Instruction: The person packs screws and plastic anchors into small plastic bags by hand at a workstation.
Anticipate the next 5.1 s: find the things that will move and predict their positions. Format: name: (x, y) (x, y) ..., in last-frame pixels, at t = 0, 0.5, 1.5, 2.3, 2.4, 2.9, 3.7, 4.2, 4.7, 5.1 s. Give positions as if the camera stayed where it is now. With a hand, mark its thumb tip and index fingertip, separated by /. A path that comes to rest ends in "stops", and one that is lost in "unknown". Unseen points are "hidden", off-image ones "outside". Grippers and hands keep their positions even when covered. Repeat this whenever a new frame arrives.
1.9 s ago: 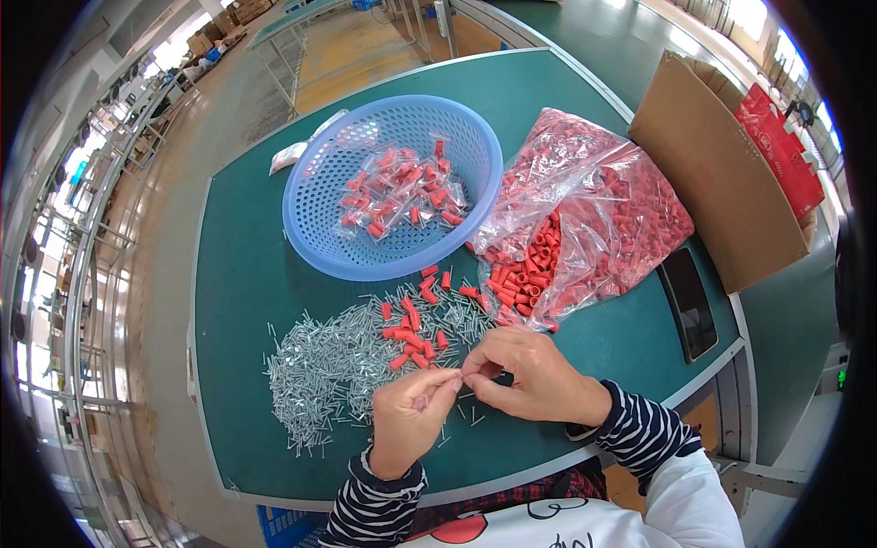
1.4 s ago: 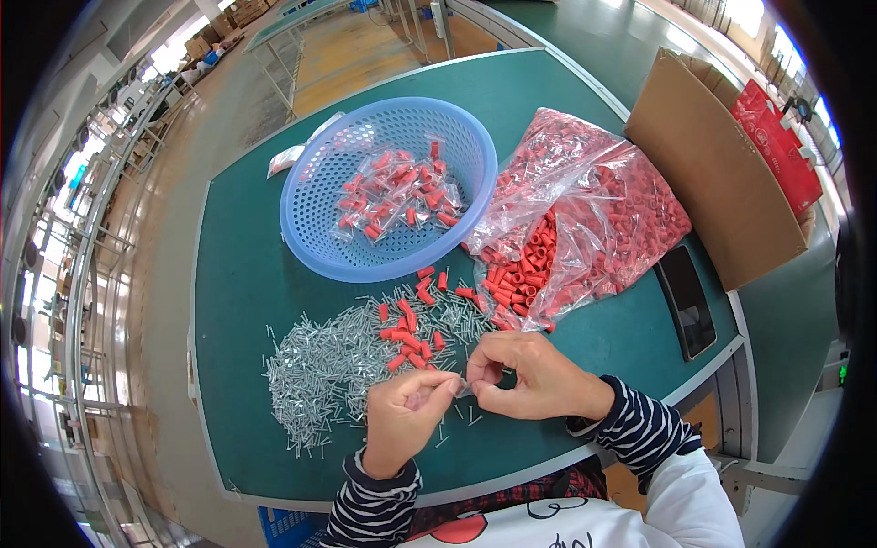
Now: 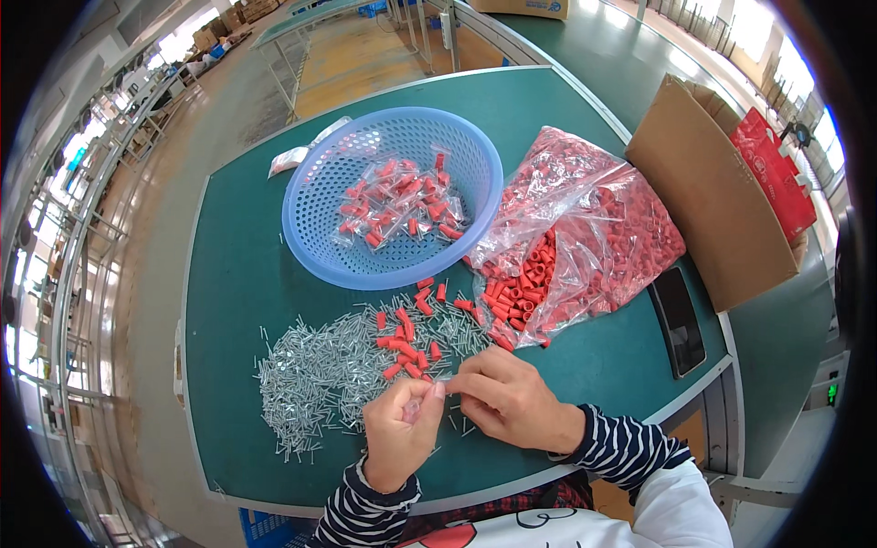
small clear plastic bag: (447, 386) (451, 378) (447, 391) (454, 385) (457, 389) (431, 380) (454, 384) (462, 391) (458, 382) (465, 385)
stack of small empty plastic bags: (411, 410) (388, 403) (425, 408) (428, 414) (433, 416) (401, 402) (427, 400) (436, 407) (430, 400) (441, 403)
pinch of silver screws: hidden hidden hidden hidden hidden hidden (487, 375) (463, 390) hidden hidden
left hand: (440, 391)/(433, 395) (424, 385)/(422, 382) (463, 403)/(450, 371) (464, 402)/(452, 369) (470, 414)/(458, 368) (450, 398)/(426, 362) (472, 402)/(453, 366) (482, 408)/(466, 376) (478, 400)/(457, 367) (486, 404)/(466, 371)
right hand: (463, 403)/(455, 388) (463, 395)/(462, 385) (460, 414)/(451, 396) (488, 403)/(476, 385) (487, 408)/(471, 391) (492, 388)/(503, 377) (490, 383)/(492, 373) (473, 393)/(473, 381) (475, 316)/(469, 306) (469, 306)/(458, 294)

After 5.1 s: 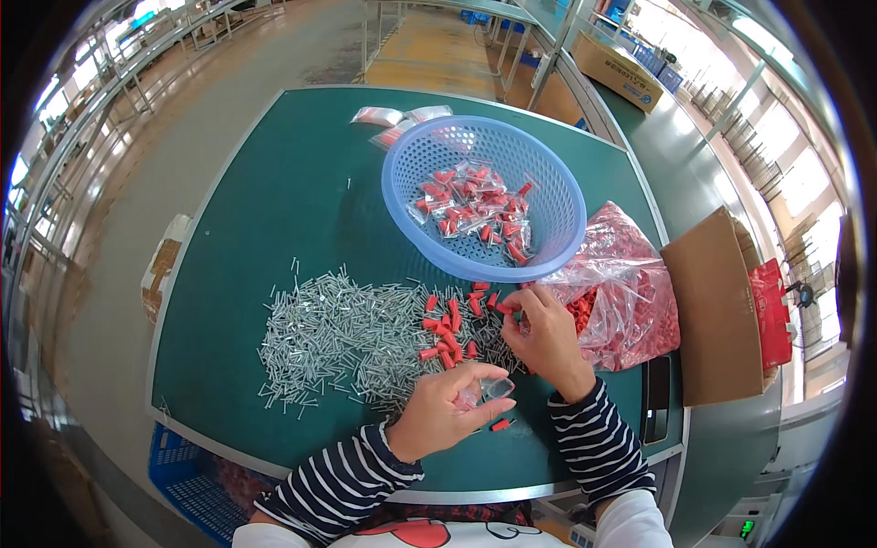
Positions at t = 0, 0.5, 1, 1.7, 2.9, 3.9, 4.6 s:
small clear plastic bag: (496, 388) (485, 371) (474, 368) (496, 370) (491, 382) hidden hidden
stack of small empty plastic bags: (467, 397) (459, 385) (456, 379) (468, 389) (440, 383) (457, 387) (446, 386)
red plastic anchor: (504, 308) (492, 315) (491, 364) (483, 369) (491, 389) hidden hidden
left hand: (509, 409)/(501, 375) (500, 393)/(490, 354) (496, 382)/(478, 350) (501, 390)/(488, 356) (482, 381)/(482, 373) stops
right hand: (508, 321)/(505, 308) (503, 322)/(500, 309) (515, 377)/(510, 360) (510, 390)/(510, 360) (498, 378)/(498, 371) (469, 388)/(471, 374) (508, 358)/(508, 366)

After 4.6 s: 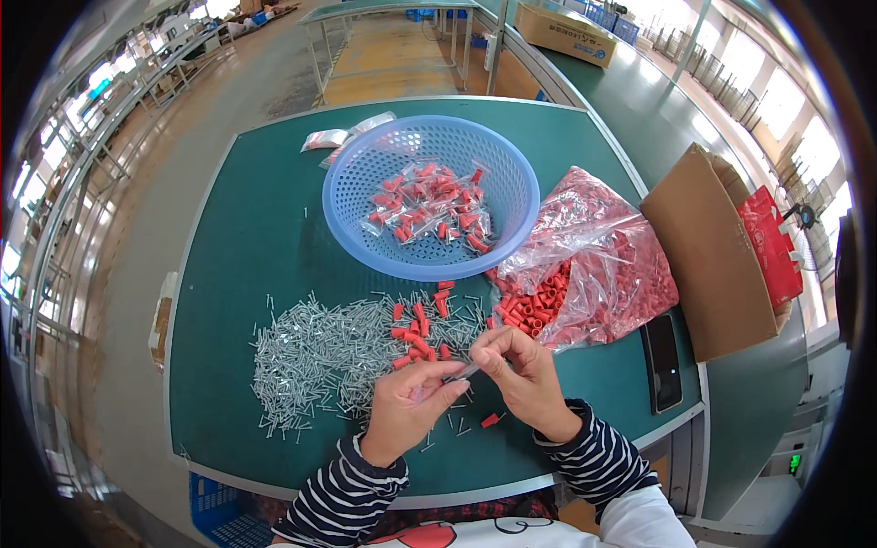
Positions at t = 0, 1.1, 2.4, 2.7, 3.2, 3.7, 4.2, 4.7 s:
small clear plastic bag: (465, 373) (462, 398) (452, 376) (446, 375) (450, 371) (446, 387) (402, 359) (417, 361)
stack of small empty plastic bags: (425, 390) (410, 396) (418, 400) (410, 393) (409, 400) (420, 405) (375, 379) (390, 380)
left hand: (458, 384)/(459, 369) (448, 383)/(451, 368) (446, 389)/(443, 381) (432, 379)/(426, 380) (443, 392)/(438, 375) (453, 403)/(454, 367) (419, 370)/(400, 336) (430, 373)/(417, 346)
right hand: (479, 354)/(482, 360) (467, 380)/(463, 371) (463, 389)/(466, 381) (458, 391)/(458, 381) (464, 399)/(451, 380) (474, 405)/(448, 393) (461, 394)/(455, 386) (461, 388)/(464, 380)

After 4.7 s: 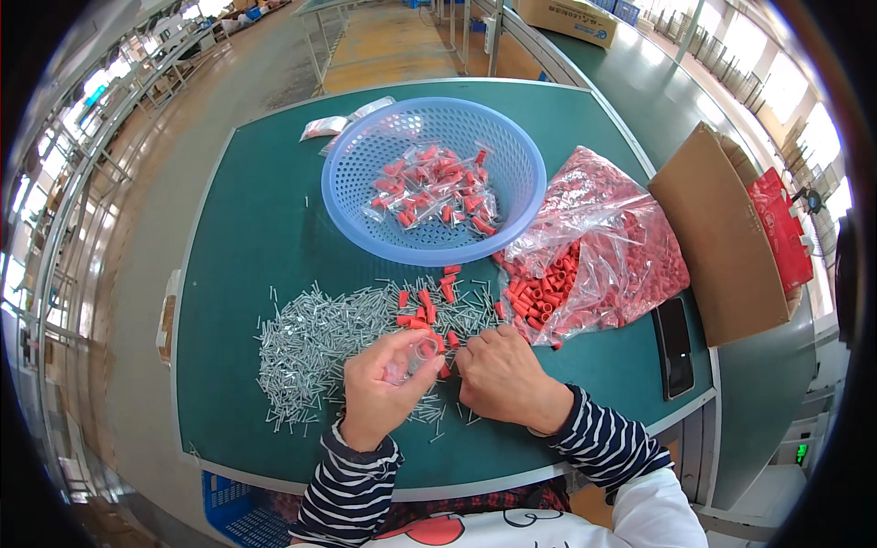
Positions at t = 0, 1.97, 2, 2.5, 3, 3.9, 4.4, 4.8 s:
small clear plastic bag: (423, 349) (420, 347) (421, 347) (441, 359) (396, 338) (410, 343) stops
stack of small empty plastic bags: (396, 370) (391, 373) (392, 373) (414, 379) (369, 363) (388, 364) (392, 366) (435, 390)
red plastic anchor: (444, 370) (444, 370) (444, 370) (444, 370) (444, 370) (462, 348) (471, 336) (459, 363)
left hand: (437, 362)/(423, 334) (435, 360)/(415, 333) (437, 361)/(418, 333) (456, 372)/(442, 340) (413, 347)/(392, 320) (428, 352)/(411, 325) (433, 352)/(416, 327) (467, 383)/(460, 353)
right hand: (470, 376)/(473, 368) (460, 357)/(461, 351) (460, 357)/(462, 352) (458, 356)/(460, 339) (452, 377)/(442, 357) (455, 368)/(442, 352) (459, 347)/(461, 327) (441, 376)/(446, 330)

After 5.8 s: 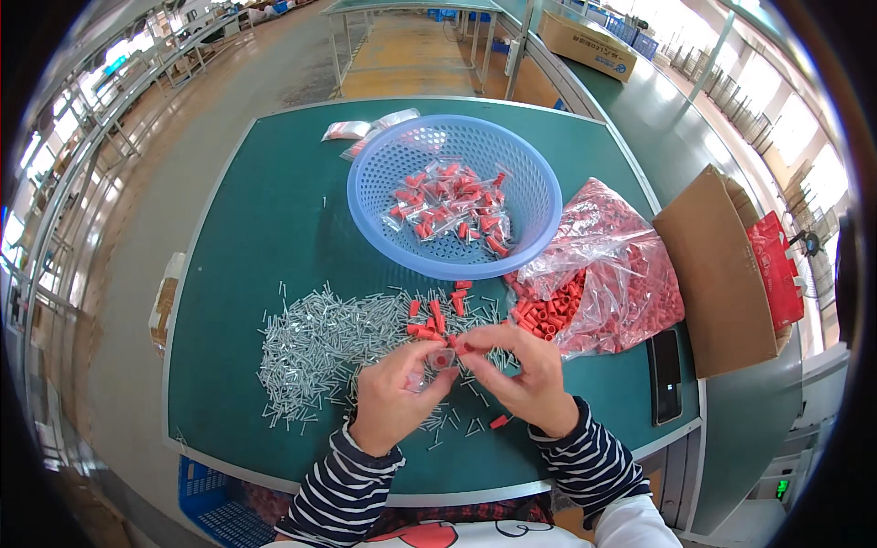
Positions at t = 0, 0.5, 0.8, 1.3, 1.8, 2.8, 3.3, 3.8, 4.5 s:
small clear plastic bag: (438, 360) (448, 370) (457, 373) (462, 373) (459, 373) hidden hidden hidden hidden
small clear plastic bag: hidden hidden hidden hidden hidden (443, 381) (459, 362) (453, 365) (465, 385)
stack of small empty plastic bags: (417, 379) (419, 382) (409, 386) (408, 391) (417, 389) (433, 393) (429, 394) (437, 399) (412, 387)
red plastic anchor: (463, 349) (449, 369) (454, 371) (462, 374) hidden hidden hidden hidden hidden
left hand: (450, 373)/(437, 344) (461, 379)/(440, 360) (459, 384)/(445, 378) (450, 380)/(446, 371) (461, 382)/(455, 369) (473, 395)/(466, 349) (435, 358)/(447, 356) (441, 364)/(453, 363) (453, 380)/(454, 364)
right hand: (464, 363)/(468, 341) (465, 395)/(456, 361) (461, 387)/(456, 369) (474, 374)/(471, 367) (470, 376)/(470, 372) (454, 383)/(460, 379) (473, 355)/(469, 355) (461, 365)/(464, 359) (473, 375)/(470, 364)

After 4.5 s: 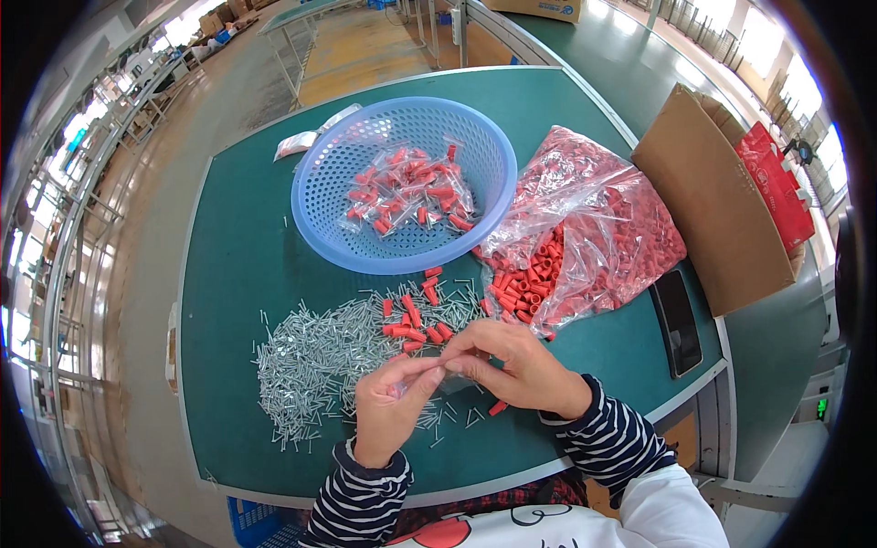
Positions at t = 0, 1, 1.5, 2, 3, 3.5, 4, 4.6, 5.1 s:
small clear plastic bag: (451, 378) (421, 370) (438, 359) (436, 347) (438, 379) (410, 373) (437, 371) (442, 376) (445, 374)
stack of small empty plastic bags: (399, 389) (406, 394) (410, 396) (396, 389) (418, 395) (390, 386) (418, 394) stops
left hand: (438, 374)/(438, 358) (441, 386)/(426, 394) (444, 384)/(438, 372) (419, 375)/(416, 379) (447, 394)/(442, 360) (429, 372)/(411, 367) (456, 390)/(440, 358) (451, 390)/(442, 353) unknown
right hand: (455, 368)/(449, 356) (451, 390)/(444, 375) (457, 374)/(457, 362) (452, 373)/(454, 360) (467, 394)/(445, 380) (479, 356)/(461, 343) (467, 389)/(446, 379) (475, 385)/(454, 377) (478, 364)/(484, 355)

